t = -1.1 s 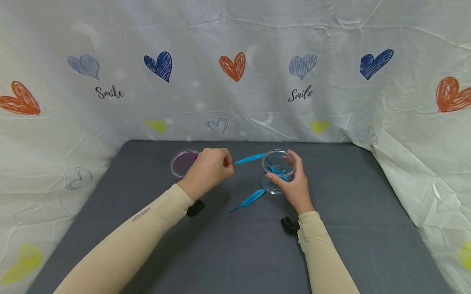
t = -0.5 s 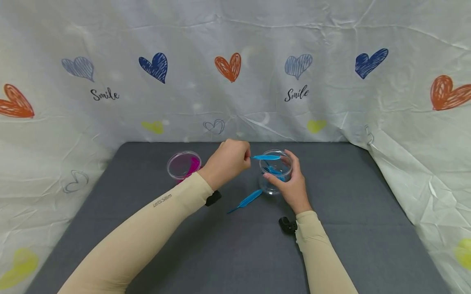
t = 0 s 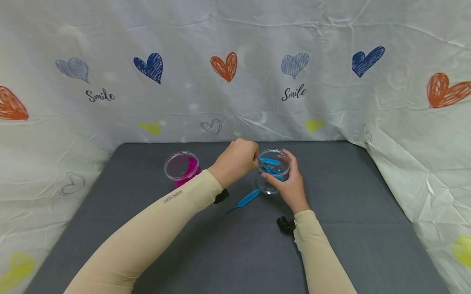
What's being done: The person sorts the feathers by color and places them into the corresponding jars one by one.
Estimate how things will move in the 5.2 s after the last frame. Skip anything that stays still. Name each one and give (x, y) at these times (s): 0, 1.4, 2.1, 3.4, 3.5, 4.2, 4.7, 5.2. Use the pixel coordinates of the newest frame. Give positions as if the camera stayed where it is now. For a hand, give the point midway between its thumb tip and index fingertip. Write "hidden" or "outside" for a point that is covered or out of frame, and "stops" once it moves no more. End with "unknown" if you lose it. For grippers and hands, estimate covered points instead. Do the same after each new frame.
blue feather: (247, 199) (247, 199) (247, 199) (246, 200) (246, 200) (241, 198) (236, 184) (240, 160)
left hand: (239, 161) (239, 163) (219, 184) (216, 210) (216, 210) (210, 207) (204, 196) (205, 173)

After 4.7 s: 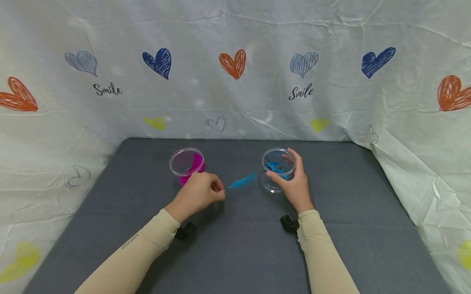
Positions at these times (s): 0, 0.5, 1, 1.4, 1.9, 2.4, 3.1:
blue feather: (241, 182) (246, 158) (270, 160) (274, 166) (277, 167) (277, 168) hidden
left hand: (209, 192) (211, 170) (233, 167) (243, 166) (252, 166) (254, 163) (218, 163)

